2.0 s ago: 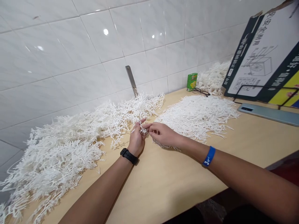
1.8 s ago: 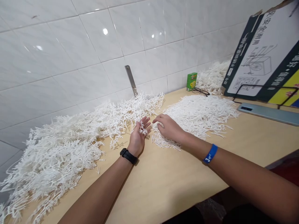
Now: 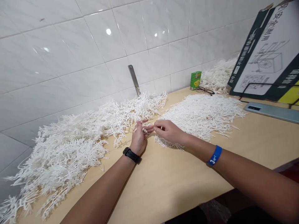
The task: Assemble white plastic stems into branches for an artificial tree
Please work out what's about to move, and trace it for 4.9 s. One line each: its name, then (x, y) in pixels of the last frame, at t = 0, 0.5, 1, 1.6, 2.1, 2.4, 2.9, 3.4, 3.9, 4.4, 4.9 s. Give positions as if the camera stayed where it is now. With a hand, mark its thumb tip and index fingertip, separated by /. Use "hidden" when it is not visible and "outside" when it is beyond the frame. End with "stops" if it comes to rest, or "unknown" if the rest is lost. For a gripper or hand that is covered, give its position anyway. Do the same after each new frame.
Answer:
white plastic branch: (144, 129) (146, 127) (146, 128) (146, 128) (149, 125) (154, 125) (152, 123) (151, 124) (150, 124) (151, 124) (153, 125)
left hand: (139, 119)/(146, 121) (142, 120)/(151, 118) (142, 119)/(149, 121) (144, 120)/(150, 116) (143, 120)/(153, 117) (153, 122)/(158, 123) (153, 123)/(159, 124) (151, 124)/(154, 117) (148, 121)/(153, 115) (149, 121)/(151, 114) (151, 122)/(154, 115)
right hand: (156, 129)/(155, 134) (154, 127)/(151, 124) (154, 134)/(157, 138) (151, 132)/(150, 134) (155, 123)/(151, 126) (157, 122)/(154, 124) (157, 120)/(152, 122) (153, 128)/(150, 126) (154, 126)/(149, 124) (154, 127)/(148, 125) (152, 133)/(150, 132)

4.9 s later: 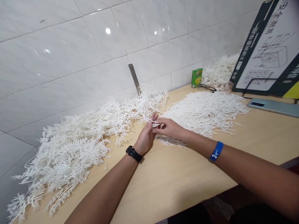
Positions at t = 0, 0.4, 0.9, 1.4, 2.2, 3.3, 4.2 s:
white plastic branch: (155, 124) (155, 125) (155, 133) (151, 127) stops
left hand: (152, 120)/(156, 113) (154, 121)/(158, 115) (157, 123)/(167, 122) (152, 121)/(159, 117) stops
right hand: (154, 131)/(152, 131) (152, 130)/(156, 135) (152, 136)/(157, 143) (154, 124)/(152, 128) (158, 125)/(155, 129) (159, 130)/(165, 131) (156, 126)/(156, 129)

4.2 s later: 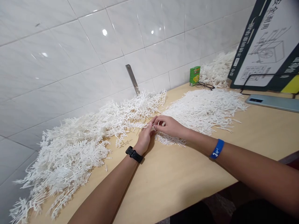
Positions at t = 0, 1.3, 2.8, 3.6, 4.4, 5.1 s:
left hand: (153, 122)/(157, 116) (146, 120)/(153, 116) (150, 120)/(156, 115) (140, 119)/(152, 117) (149, 119)/(158, 119) (150, 119)/(159, 116)
right hand: (155, 126)/(155, 129) (163, 121)/(158, 123) (152, 127)/(152, 130) (161, 124)/(157, 126) (155, 129)/(159, 133) (153, 129)/(155, 133)

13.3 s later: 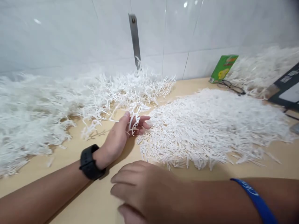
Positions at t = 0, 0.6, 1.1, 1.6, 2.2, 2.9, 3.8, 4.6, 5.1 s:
white plastic branch: (134, 117) (138, 109) (148, 118) (149, 126) (139, 118) (140, 129) (130, 119) (136, 129) (139, 134)
left hand: (131, 109)/(148, 119) (153, 114)/(157, 120) (160, 125)/(162, 126) (169, 135)/(172, 122) (139, 109)/(153, 108) (164, 126)/(170, 115) (136, 107)/(148, 105) (157, 121)/(162, 122) (146, 114)/(163, 110)
right hand: (117, 211)/(119, 202) (160, 144)/(149, 147) (167, 118)/(161, 112) (164, 127)/(164, 131) (177, 117)/(169, 116) (160, 132)/(157, 130) (166, 124)/(162, 131) (158, 142)/(169, 151) (163, 123)/(165, 132)

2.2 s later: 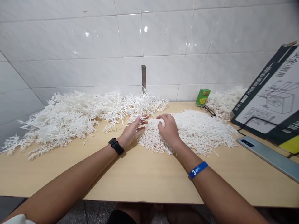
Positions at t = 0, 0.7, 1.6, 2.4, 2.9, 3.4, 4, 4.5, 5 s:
white plastic branch: (139, 121) (139, 125) (135, 120) (137, 125) (138, 127) (140, 124) (138, 125) (139, 124) (133, 120)
left hand: (140, 115)/(148, 116) (150, 123)/(156, 121) (139, 114)/(145, 115) (147, 121)/(152, 124) (143, 118)/(152, 118) (147, 121)/(154, 124) (141, 116)/(150, 116) (147, 121)/(154, 124) (143, 117)/(146, 119)
right hand: (160, 123)/(156, 122) (149, 128)/(148, 128) (153, 126)/(151, 130) (147, 132)/(152, 138) (151, 123)/(152, 129) (146, 130)/(149, 135) (148, 125)/(153, 132) (147, 132)/(149, 136) (158, 122)/(156, 118)

